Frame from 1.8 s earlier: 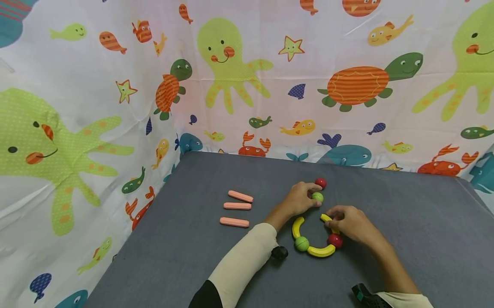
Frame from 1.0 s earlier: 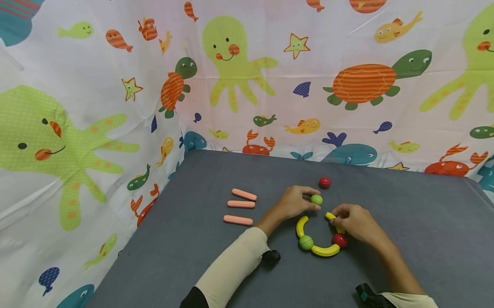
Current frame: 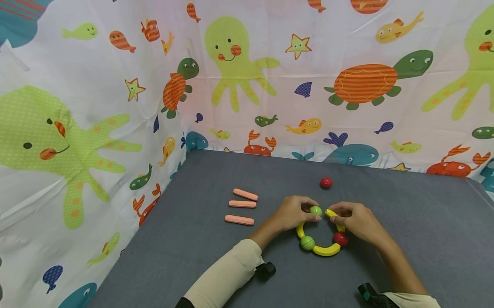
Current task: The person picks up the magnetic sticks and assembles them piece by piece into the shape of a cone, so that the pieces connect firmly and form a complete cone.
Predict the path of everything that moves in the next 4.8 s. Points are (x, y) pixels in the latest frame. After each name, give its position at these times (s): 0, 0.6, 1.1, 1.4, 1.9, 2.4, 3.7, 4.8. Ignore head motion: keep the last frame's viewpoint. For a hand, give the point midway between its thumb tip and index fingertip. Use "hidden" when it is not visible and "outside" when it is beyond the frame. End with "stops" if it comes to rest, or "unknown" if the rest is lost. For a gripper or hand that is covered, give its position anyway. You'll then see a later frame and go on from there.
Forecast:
green magnetic ball: (316, 212) (318, 212) (317, 212) (316, 212) (316, 213) (316, 213) (318, 212) (332, 217)
green magnetic ball: (307, 243) (307, 243) (307, 243) (307, 243) (307, 243) (308, 245) (305, 238) (304, 224)
curved yellow magnetic stick: (300, 230) (300, 230) (300, 230) (300, 230) (301, 228) (301, 228) (303, 222) (316, 213)
curved yellow magnetic stick: (326, 252) (326, 252) (326, 252) (326, 252) (326, 252) (328, 252) (323, 250) (314, 243)
curved yellow magnetic stick: (335, 217) (335, 218) (334, 218) (335, 218) (335, 219) (334, 219) (335, 219) (343, 234)
left hand: (321, 211) (323, 211) (322, 211) (317, 210) (308, 217) (305, 220) (310, 214) (279, 211)

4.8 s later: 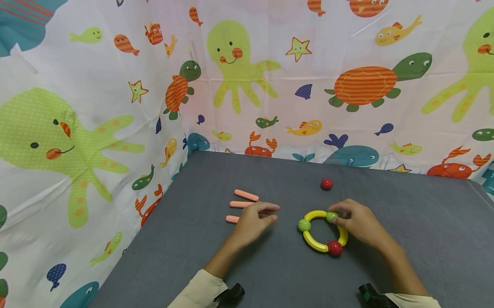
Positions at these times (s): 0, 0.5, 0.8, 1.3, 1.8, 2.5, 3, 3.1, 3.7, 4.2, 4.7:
green magnetic ball: (332, 217) (337, 219) (342, 220) (344, 223) (343, 226) (335, 230) stops
green magnetic ball: (304, 225) (306, 220) (311, 207) (317, 205) stops
red magnetic ball: (335, 248) (330, 247) (318, 237) (315, 233) (312, 231) (302, 226) stops
curved yellow magnetic stick: (316, 214) (321, 212) (328, 207) (333, 208) (334, 210) (331, 212) stops
curved yellow magnetic stick: (314, 244) (312, 239) (306, 221) (307, 217) (307, 214) (303, 210) (302, 210) (301, 211) stops
curved yellow magnetic stick: (343, 234) (344, 237) (336, 237) (333, 237) (330, 238) (319, 237) stops
straight pink magnetic stick: (235, 220) (235, 220) (241, 221) (241, 223) (252, 209) (280, 194) (301, 191) (305, 191) (318, 191) stops
left hand: (279, 211) (251, 210) (246, 217) (242, 222) (253, 210) (283, 199) (303, 197) (307, 196) (319, 195) (320, 196) (315, 197)
right hand: (330, 215) (333, 217) (336, 218) (341, 221) (340, 223) (335, 227) stops

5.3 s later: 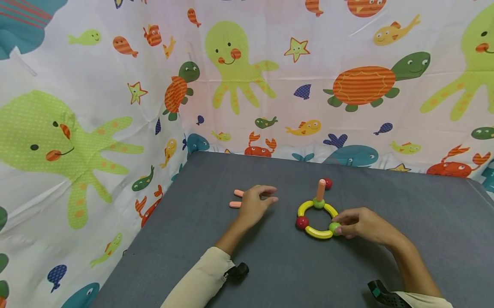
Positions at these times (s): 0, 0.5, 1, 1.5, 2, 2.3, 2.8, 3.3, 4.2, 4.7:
green magnetic ball: (335, 228) (337, 228) (338, 229) (334, 234) (329, 236) (325, 236) (322, 235) stops
green magnetic ball: (319, 203) (322, 203) (322, 204) (325, 207) stops
red magnetic ball: (302, 222) (303, 221) (304, 221) (301, 220) (298, 218) (297, 216) stops
curved yellow magnetic stick: (331, 210) (334, 210) (335, 210) (336, 217) (334, 218) (333, 219) stops
curved yellow magnetic stick: (318, 234) (320, 234) (320, 235) (315, 236) (309, 233) (306, 232) stops
straight pink magnetic stick: (239, 204) (239, 204) (243, 205) (245, 207) (252, 202) (263, 200) (285, 199) (295, 199) (300, 199) (302, 199)
left hand: (278, 193) (248, 196) (242, 201) (245, 207) (252, 202) (263, 202) (285, 203) (298, 203) (302, 203) (302, 205)
right hand: (334, 226) (336, 225) (338, 225) (337, 229) (332, 230) (330, 231) (327, 232) (326, 232) (326, 232) (328, 224)

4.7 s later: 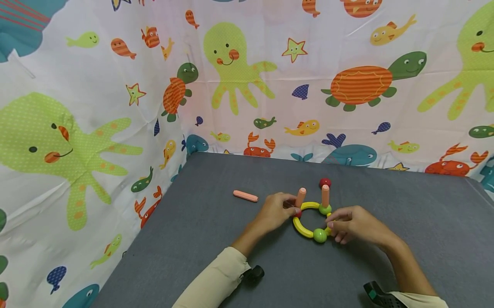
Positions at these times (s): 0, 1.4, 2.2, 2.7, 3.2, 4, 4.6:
green magnetic ball: (320, 235) (304, 233) (291, 218) (292, 214) (293, 211) stops
green magnetic ball: (325, 209) (330, 220) (323, 231) (317, 233) stops
red magnetic ball: (297, 213) (301, 206) (314, 204) (321, 204) stops
curved yellow magnetic stick: (330, 222) (321, 235) (305, 233) (298, 227) stops
curved yellow magnetic stick: (310, 204) (318, 208) (321, 210) (328, 217) stops
curved yellow magnetic stick: (302, 230) (294, 220) (304, 210) (311, 203) (307, 203) stops
straight pink magnetic stick: (325, 196) (331, 206) (326, 216) (321, 217) stops
straight pink magnetic stick: (300, 198) (305, 194) (317, 193) (325, 195) stops
left hand: (301, 205) (303, 203) (315, 201) (321, 202) (311, 195) (269, 182) (254, 181)
right hand: (326, 223) (329, 218) (324, 229) (318, 232) (322, 227) (318, 233) (318, 234)

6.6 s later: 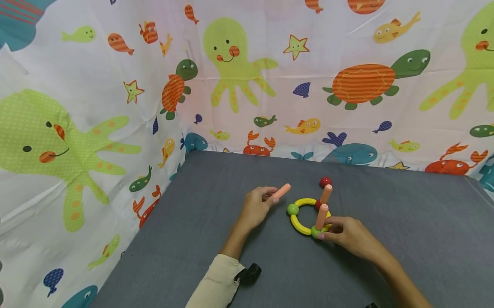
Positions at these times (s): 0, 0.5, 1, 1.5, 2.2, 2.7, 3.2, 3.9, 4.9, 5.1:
red magnetic ball: (326, 182) (326, 182) (326, 182) (326, 182) (326, 182) (326, 182) (325, 182) (326, 186) (332, 190) (333, 189)
straight pink magnetic stick: (281, 192) (283, 192) (291, 195) (294, 197) stops
left hand: (280, 194) (286, 193) (294, 196) (296, 199) (296, 201) (296, 201) (296, 200) (296, 199) stops
right hand: (317, 232) (317, 232) (317, 235) (317, 234) (320, 230) (331, 192) (327, 181) (325, 185) (332, 189) (333, 187)

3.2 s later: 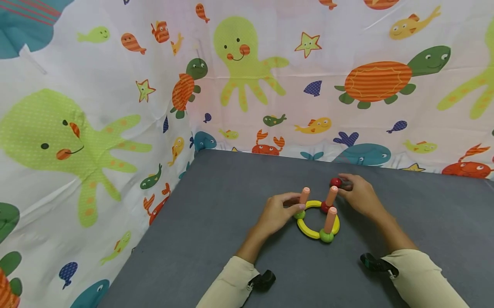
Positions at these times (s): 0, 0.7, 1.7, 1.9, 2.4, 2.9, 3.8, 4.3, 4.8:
red magnetic ball: (336, 183) (337, 187) (344, 192) (345, 190) (344, 183) (336, 185) (324, 191) stops
right hand: (337, 182) (336, 186) (343, 190) (344, 188) (343, 182) (336, 184) (326, 191) (328, 191) (330, 216)

